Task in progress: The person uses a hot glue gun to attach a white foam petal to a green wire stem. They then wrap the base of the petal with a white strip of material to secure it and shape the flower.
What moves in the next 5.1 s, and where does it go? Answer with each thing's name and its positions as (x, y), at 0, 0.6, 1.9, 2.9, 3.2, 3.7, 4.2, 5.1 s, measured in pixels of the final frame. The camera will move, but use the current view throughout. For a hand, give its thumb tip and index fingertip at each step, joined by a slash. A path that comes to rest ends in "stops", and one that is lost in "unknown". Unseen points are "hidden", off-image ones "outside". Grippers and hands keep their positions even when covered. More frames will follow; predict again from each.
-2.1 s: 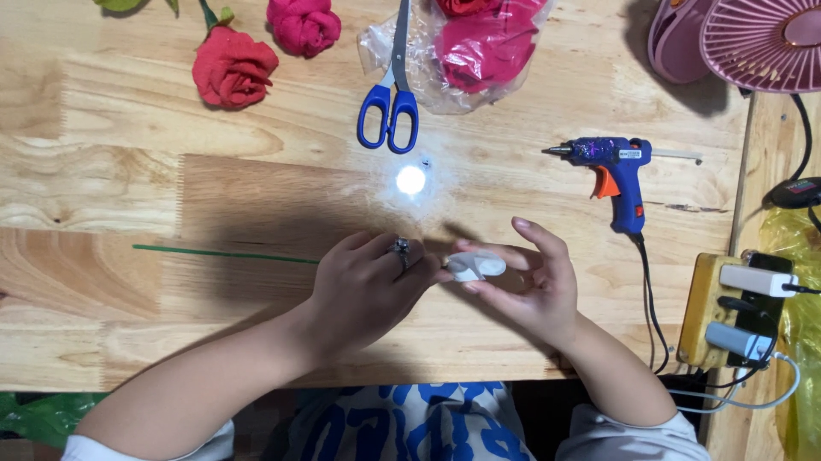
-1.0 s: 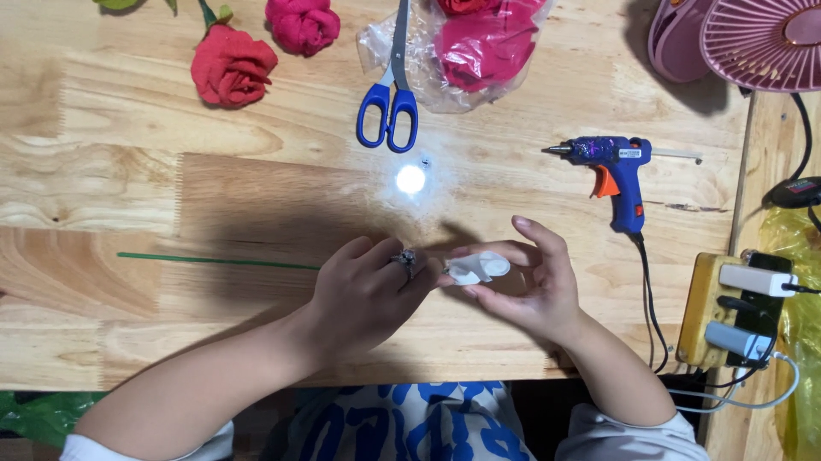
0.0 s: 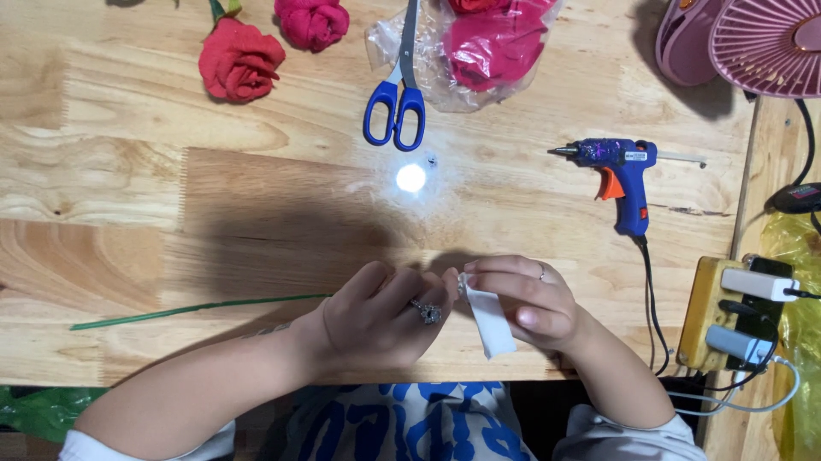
green wire stem with white strip: (282, 300) (282, 303) (285, 303) (311, 265) (318, 266) (298, 278) (298, 279) (307, 272)
left hand: (444, 275)/(433, 288) (443, 291)/(452, 276) (446, 302)/(454, 278) (431, 271)/(431, 285) (432, 276)/(433, 290) (423, 288)/(430, 295) (425, 289)/(430, 293) (431, 276)/(433, 281)
right hand: (490, 324)/(516, 324) (495, 331)/(503, 326) (491, 325)/(501, 313) (470, 303)/(495, 227) (471, 309)/(492, 234) (472, 312)/(493, 243) (472, 316)/(488, 234) (470, 301)/(486, 219)

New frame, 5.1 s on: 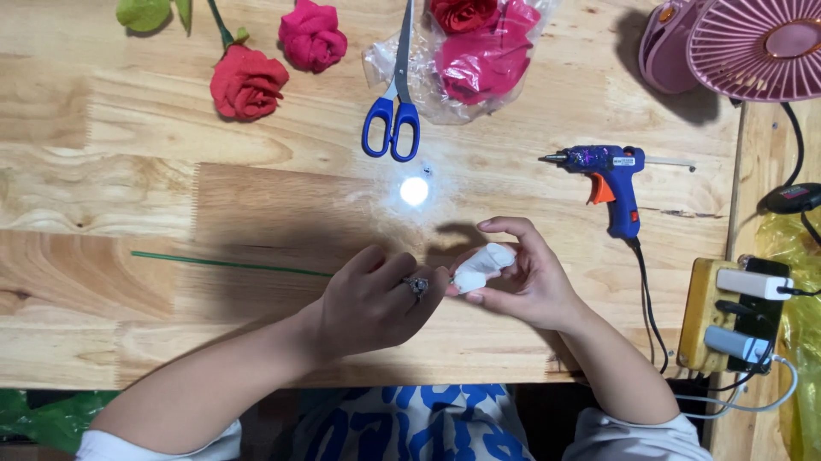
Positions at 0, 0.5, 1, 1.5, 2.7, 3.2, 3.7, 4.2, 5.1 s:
green wire stem with white strip: (310, 271) (314, 252) stops
left hand: (427, 276)/(430, 281) (446, 258)/(423, 249) (484, 362)/(487, 316) outside outside outside (393, 455)/(389, 460) (342, 438)/(338, 439) (162, 389)/(165, 382)
right hand: (467, 302)/(481, 223) (557, 263)/(561, 296) (731, 438)/(631, 427) outside outside outside outside outside outside

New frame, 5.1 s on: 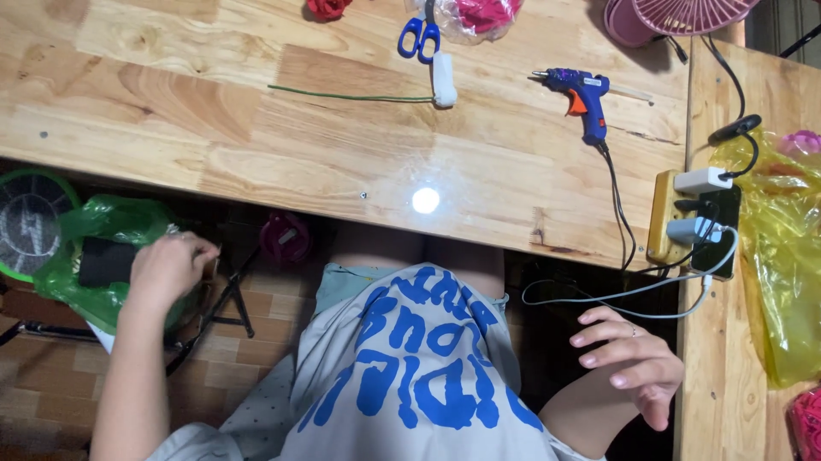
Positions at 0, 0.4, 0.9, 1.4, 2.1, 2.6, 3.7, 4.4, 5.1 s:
left hand: (212, 254)/(214, 254) (136, 300)/(166, 281) (321, 294)/(337, 286) (357, 296)/(359, 286) (537, 351)/(555, 363) (566, 362)/(578, 373) (578, 454)/(583, 437) (558, 458)/(567, 444) (549, 342)/(562, 339)
right hand: (664, 426)/(609, 383) (635, 364)/(598, 338) (509, 306)/(502, 291) (501, 274)/(500, 278) (585, 209)/(584, 205) (580, 211)/(574, 207) stops

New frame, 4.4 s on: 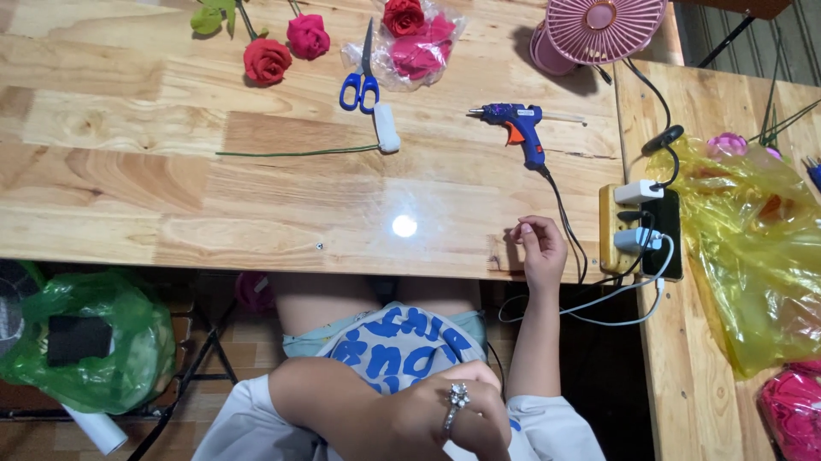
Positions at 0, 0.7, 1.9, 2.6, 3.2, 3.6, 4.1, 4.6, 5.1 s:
left hand: outside (473, 380)/(485, 376) outside outside outside outside outside outside outside

